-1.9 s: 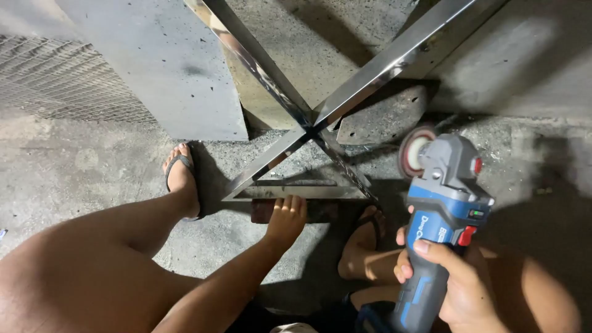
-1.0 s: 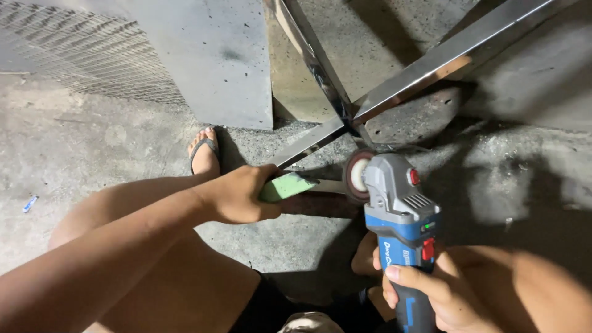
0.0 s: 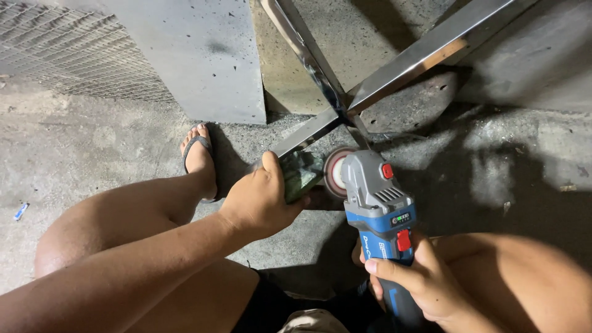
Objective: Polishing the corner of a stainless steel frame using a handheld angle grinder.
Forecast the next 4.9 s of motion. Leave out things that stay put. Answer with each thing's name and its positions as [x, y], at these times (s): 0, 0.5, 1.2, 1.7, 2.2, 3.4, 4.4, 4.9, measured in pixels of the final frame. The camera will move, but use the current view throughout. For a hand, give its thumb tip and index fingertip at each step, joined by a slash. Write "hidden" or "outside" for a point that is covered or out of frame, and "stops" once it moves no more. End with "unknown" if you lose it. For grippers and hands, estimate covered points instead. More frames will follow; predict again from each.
blue and grey cordless angle grinder: [382, 228] [384, 228] [381, 226] [383, 225] [383, 224] [393, 224] [501, 220] [479, 228]
green polishing compound bar: [299, 176] [300, 182] [301, 180] [303, 179] [305, 179] [300, 171] [297, 186] [296, 194]
left hand: [309, 199]/[275, 175] [305, 200]/[277, 176] [305, 190]/[277, 173] [304, 194]/[277, 171] [312, 194]/[281, 168] [292, 185]/[276, 167] [316, 195]/[319, 178] unknown
right hand: [367, 262]/[367, 262] [367, 261]/[368, 260] [366, 261]/[367, 260] [367, 260]/[369, 254] [366, 260]/[369, 257] [373, 258]/[374, 260] [462, 253]/[442, 238] unknown

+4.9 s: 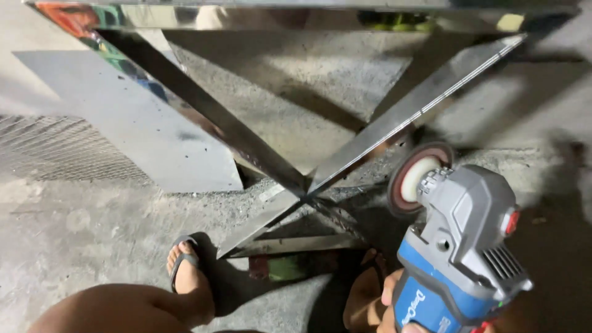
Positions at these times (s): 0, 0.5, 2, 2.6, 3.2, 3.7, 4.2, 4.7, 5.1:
blue and grey cordless angle grinder: [431, 316] [400, 331] [412, 169] [368, 166] [393, 164] [364, 170] [390, 167] [325, 167] [354, 169]

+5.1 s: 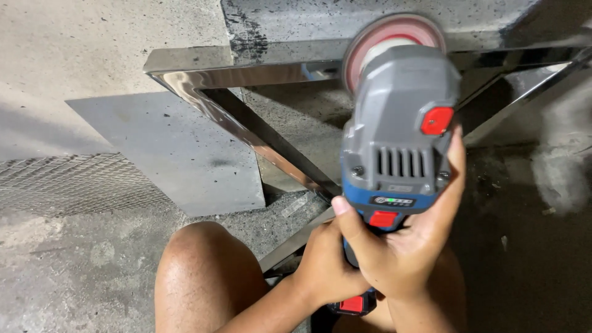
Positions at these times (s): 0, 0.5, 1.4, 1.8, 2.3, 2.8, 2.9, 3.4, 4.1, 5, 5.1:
blue and grey cordless angle grinder: [392, 187] [409, 185] [379, 193] [419, 187] [369, 196] [371, 197] [382, 196] [431, 189] [472, 186] [436, 184] [440, 184]
left hand: [374, 260]/[370, 228] [378, 263]/[369, 228] [373, 261]/[376, 227] [383, 268]/[376, 224] [365, 262]/[366, 233] [367, 262]/[371, 227] [372, 262]/[375, 224] [395, 267]/[389, 223] [399, 266]/[388, 216] [395, 264]/[389, 225] [396, 264]/[390, 227]
right hand: [343, 199]/[454, 136] [357, 195]/[472, 138] [334, 210]/[435, 144] [367, 196]/[475, 145] [322, 212]/[421, 146] [325, 214]/[421, 147] [335, 212]/[435, 149] [380, 198]/[496, 149] [410, 190]/[540, 159] [385, 190]/[507, 148] [387, 190]/[510, 149]

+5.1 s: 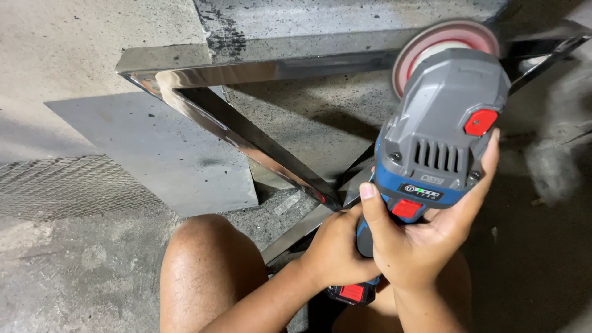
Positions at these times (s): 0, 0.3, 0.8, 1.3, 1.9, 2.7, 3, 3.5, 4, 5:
blue and grey cordless angle grinder: [426, 176] [429, 175] [425, 176] [430, 171] [371, 179] [357, 177] [330, 181] [342, 184] [327, 191] [378, 179]
left hand: [385, 256]/[379, 219] [386, 257]/[379, 221] [386, 256]/[379, 219] [390, 252]/[383, 211] [368, 254]/[367, 213] [344, 261]/[341, 221] [339, 256]/[342, 220] [346, 262]/[344, 230] [344, 265]/[342, 236] [354, 264]/[341, 229]
right hand: [373, 183]/[491, 139] [375, 183]/[494, 141] [372, 184]/[491, 139] [376, 178]/[499, 127] [321, 193]/[432, 130] [299, 196]/[402, 133] [280, 205]/[371, 130] [290, 209]/[384, 139] [279, 215]/[365, 144] [349, 215]/[404, 151]

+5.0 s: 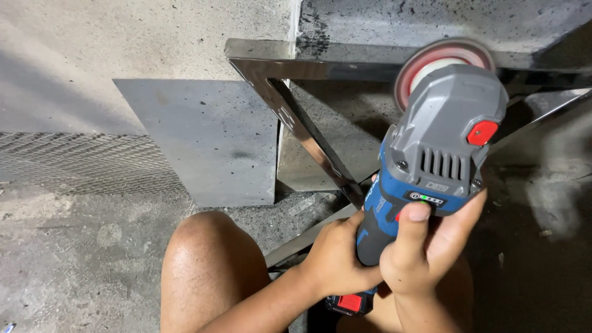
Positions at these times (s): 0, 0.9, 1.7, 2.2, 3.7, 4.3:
blue and grey cordless angle grinder: [427, 182] [395, 181] [443, 175] [416, 171] [464, 224] [473, 237]
left hand: [388, 263]/[374, 229] [384, 253]/[371, 225] [400, 255]/[387, 219] [392, 252]/[382, 222] [408, 292]/[400, 259] [404, 296]/[402, 263]
right hand: [415, 207]/[466, 156] [389, 202]/[409, 152] [435, 187]/[416, 157] [441, 200]/[427, 164] [446, 272]/[460, 255] [442, 284]/[456, 273]

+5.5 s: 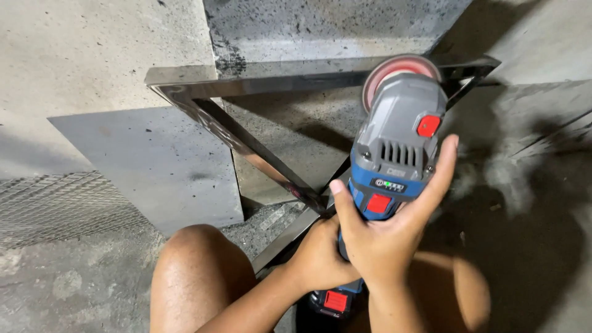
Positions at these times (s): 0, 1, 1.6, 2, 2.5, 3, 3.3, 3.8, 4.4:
blue and grey cordless angle grinder: [388, 176] [334, 177] [378, 167] [366, 168] [311, 177] [328, 174] [362, 168] [400, 168] [381, 173]
left hand: [366, 264]/[360, 227] [346, 256]/[338, 222] [353, 248]/[347, 209] [349, 243]/[343, 213] [329, 236]/[323, 208] [332, 243]/[327, 214] [343, 247]/[336, 214] [362, 248]/[356, 212] [360, 245]/[358, 216]
right hand: [341, 182]/[449, 147] [297, 185]/[373, 129] [333, 169]/[420, 131] [319, 169]/[405, 128] [269, 184]/[343, 126] [284, 179]/[362, 126] [314, 169]/[402, 128] [348, 167]/[444, 135] [336, 170]/[427, 133]

